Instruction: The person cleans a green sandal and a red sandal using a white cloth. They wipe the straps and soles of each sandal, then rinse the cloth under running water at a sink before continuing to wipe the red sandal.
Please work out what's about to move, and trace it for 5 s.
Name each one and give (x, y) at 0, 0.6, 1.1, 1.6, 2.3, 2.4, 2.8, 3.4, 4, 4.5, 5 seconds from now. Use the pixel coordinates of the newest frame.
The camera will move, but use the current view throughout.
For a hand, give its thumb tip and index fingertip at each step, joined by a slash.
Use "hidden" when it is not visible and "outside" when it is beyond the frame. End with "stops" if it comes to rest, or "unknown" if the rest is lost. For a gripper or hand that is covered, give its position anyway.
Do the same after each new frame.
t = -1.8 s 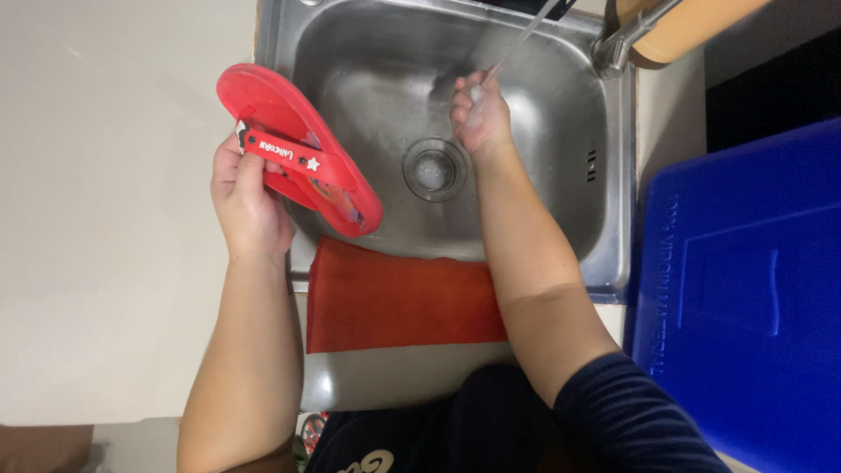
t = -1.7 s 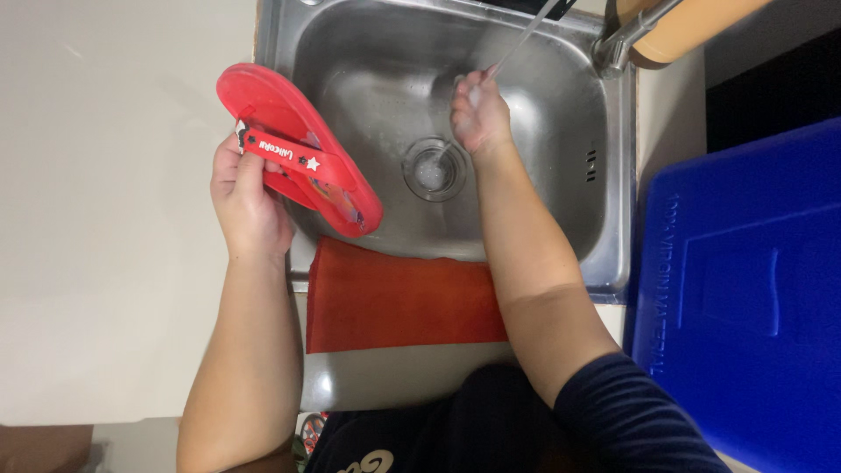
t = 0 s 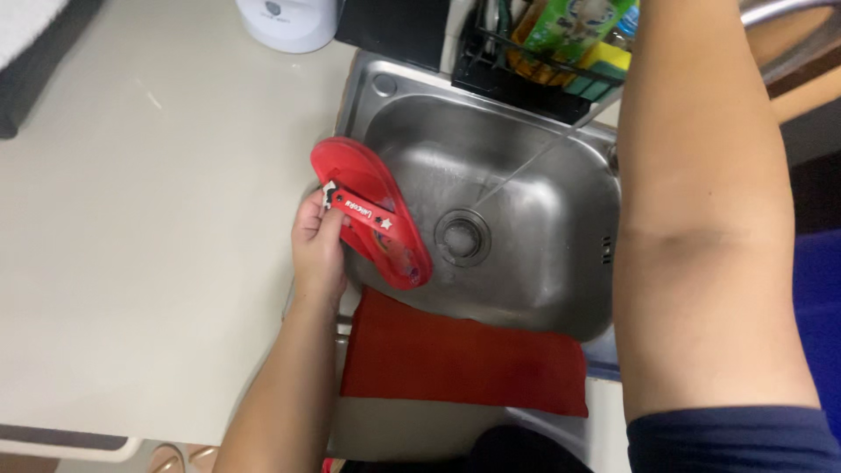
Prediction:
white cloth: hidden hidden (509, 179) (485, 176) (512, 184) (519, 182) (517, 176) (510, 169) (520, 166) (515, 166) (531, 178)

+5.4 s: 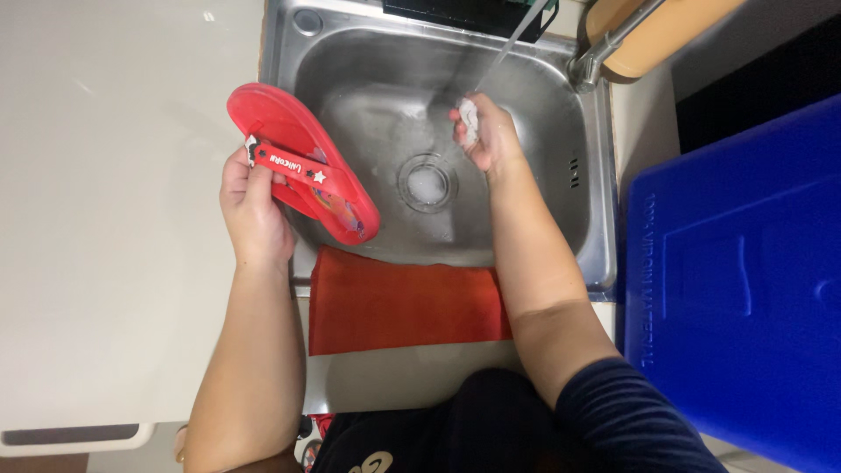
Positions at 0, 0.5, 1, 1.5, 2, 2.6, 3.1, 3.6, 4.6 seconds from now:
red flip-flop sandal: (304, 164) (304, 164) (304, 163) (305, 162) (305, 162) (303, 159) (321, 156) (181, 465) outside
white cloth: (469, 121) (471, 101) (462, 78) hidden hidden (573, 85) (487, 173) (491, 159) (311, 385)
left hand: (263, 155)/(265, 142) (261, 154)/(266, 146) (261, 152)/(267, 143) (265, 154)/(269, 143) (264, 154)/(269, 144) (264, 151)/(265, 140) (280, 157)/(283, 140) outside outside
right hand: (468, 97)/(461, 99) (483, 65)/(468, 83) (475, 51)/(464, 60) (479, 49)/(474, 66) (510, 64)/(508, 86) (602, 41)/(584, 49) (483, 169)/(482, 167) (495, 145)/(499, 136) (305, 376)/(294, 360)

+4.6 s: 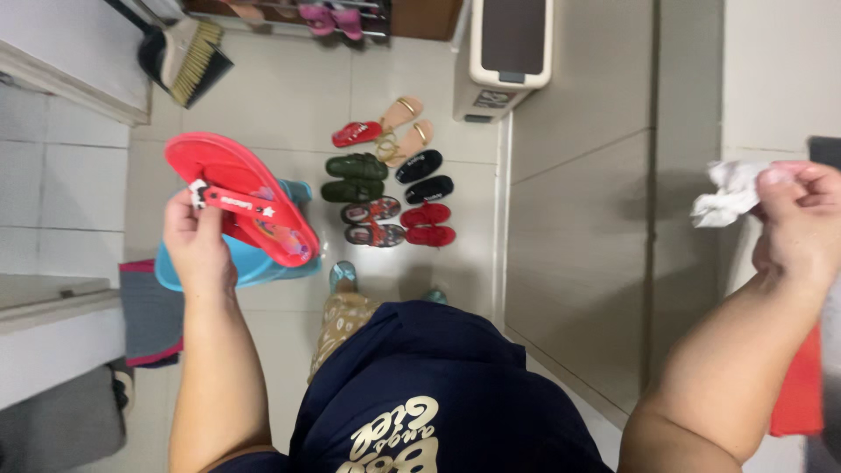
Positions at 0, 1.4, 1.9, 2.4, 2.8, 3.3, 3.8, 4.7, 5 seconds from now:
red flip-flop sandal: (243, 200) outside outside outside outside outside outside (299, 48) (300, 38)
white cloth: (729, 193) (529, 127) (371, 9) outside outside outside outside (307, 42) (310, 42)
left hand: (214, 198)/(205, 188) outside outside outside outside outside outside (298, 55)/(296, 41) (297, 45)/(297, 32)
right hand: (771, 186)/(788, 177) (549, 114)/(557, 111) (389, 0)/(402, 3) outside outside outside outside (311, 65)/(307, 42) (307, 64)/(300, 42)

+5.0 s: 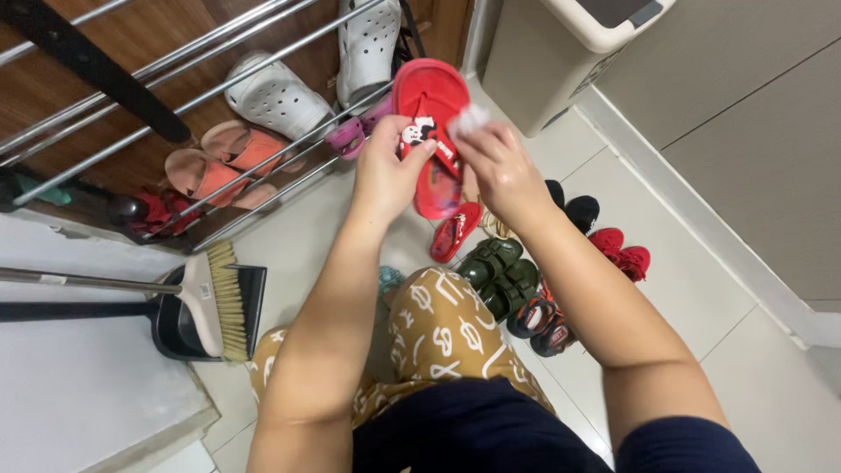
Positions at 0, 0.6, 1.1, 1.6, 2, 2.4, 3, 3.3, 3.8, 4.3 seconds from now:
red flip-flop sandal: (432, 137) (417, 145) (411, 163) (401, 182) (387, 167) (400, 180) (387, 177) (346, 156) (400, 203) (380, 175)
white cloth: (468, 122) (459, 132) (435, 129) (381, 134) (431, 143) (398, 108) (400, 110) (425, 172) (391, 153) (388, 157)
left hand: (434, 149)/(420, 133) (412, 160)/(400, 147) (404, 165)/(389, 153) (404, 190)/(409, 179) (388, 181)/(379, 167) (391, 188)/(384, 173) (387, 180)/(373, 167) (352, 169)/(338, 158) (395, 207)/(366, 161) (374, 190)/(363, 167)
right hand: (472, 163)/(456, 135) (463, 171)/(450, 146) (454, 176)/(430, 148) (418, 172)/(390, 144) (439, 186)/(423, 164) (417, 157)/(399, 126) (403, 174)/(386, 138) (432, 197)/(413, 171) (409, 198)/(389, 171) (408, 200)/(390, 179)

